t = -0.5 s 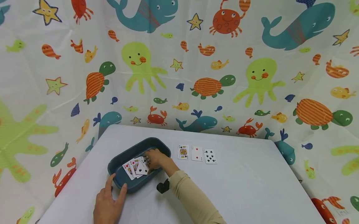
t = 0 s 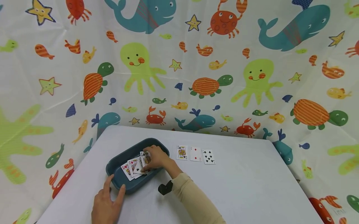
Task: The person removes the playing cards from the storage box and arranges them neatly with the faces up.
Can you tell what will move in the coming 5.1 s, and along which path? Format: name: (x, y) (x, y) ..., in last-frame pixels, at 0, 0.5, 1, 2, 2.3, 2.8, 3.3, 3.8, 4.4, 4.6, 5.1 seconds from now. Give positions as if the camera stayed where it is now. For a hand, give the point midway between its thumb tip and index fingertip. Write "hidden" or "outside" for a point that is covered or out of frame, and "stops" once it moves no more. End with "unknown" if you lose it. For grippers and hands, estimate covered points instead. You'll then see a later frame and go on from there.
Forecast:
black king playing card: (146, 158) (149, 153) (159, 152) (204, 158) (214, 159) (222, 159) (225, 158) stops
right hand: (138, 161) (140, 155) (151, 153) (195, 158) (205, 160) (214, 159) (216, 159) (217, 158) (215, 157) (212, 154) (198, 151)

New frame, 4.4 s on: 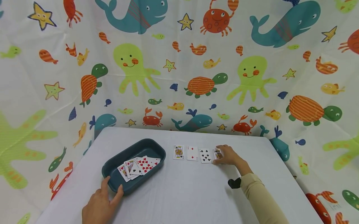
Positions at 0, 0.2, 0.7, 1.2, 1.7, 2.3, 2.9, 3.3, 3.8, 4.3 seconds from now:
right hand: (212, 155) (209, 152) (194, 151) (176, 152) (166, 150) (153, 152) (142, 155) (135, 159) (133, 163) (134, 166)

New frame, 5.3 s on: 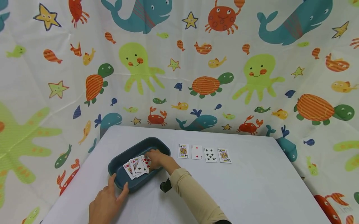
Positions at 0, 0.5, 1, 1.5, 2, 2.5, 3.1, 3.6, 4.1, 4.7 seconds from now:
ten of hearts playing card: (146, 162) (146, 161) (146, 153) (157, 152) (175, 161) (182, 169) stops
right hand: (143, 165) (139, 163) (140, 154) (153, 154) (170, 162) (175, 170) (175, 171) (174, 171) (168, 160) (158, 155)

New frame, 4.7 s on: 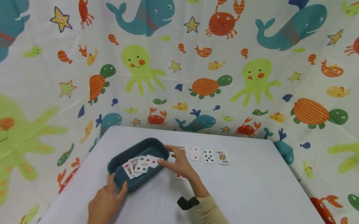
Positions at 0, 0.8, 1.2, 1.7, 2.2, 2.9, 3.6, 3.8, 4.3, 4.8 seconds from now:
five of spades playing card: (142, 165) (142, 165) (142, 165) (142, 165) (140, 162) (140, 163) (139, 159) (139, 158) (141, 157) (157, 159)
right hand: (158, 154) (144, 152) (140, 153) (133, 158) (132, 162) (134, 166) (130, 160) (130, 159) (135, 158) (153, 159)

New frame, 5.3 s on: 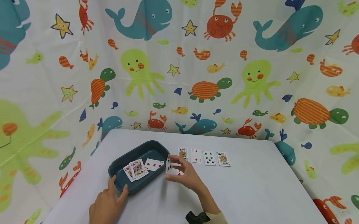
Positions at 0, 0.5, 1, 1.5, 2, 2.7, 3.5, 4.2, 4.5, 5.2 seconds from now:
five of spades playing card: (169, 167) (180, 172) (188, 173) (195, 176) stops
right hand: (164, 166) (173, 172) (182, 174) (189, 178) (189, 179) (186, 174) (177, 158) (156, 153) (145, 155) (130, 162)

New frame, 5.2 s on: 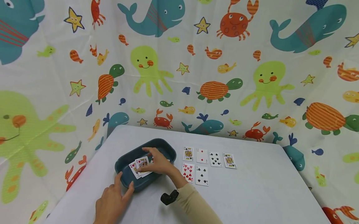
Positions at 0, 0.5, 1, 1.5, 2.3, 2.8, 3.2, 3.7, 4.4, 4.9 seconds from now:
jack of diamonds playing card: (143, 164) (143, 164) (141, 164) (140, 166) (140, 164) (141, 160) (141, 158) (152, 157) (174, 160) (186, 163)
right hand: (137, 160) (134, 163) (135, 166) (135, 168) (135, 167) (134, 162) (135, 159) (148, 158) (171, 161) (182, 164)

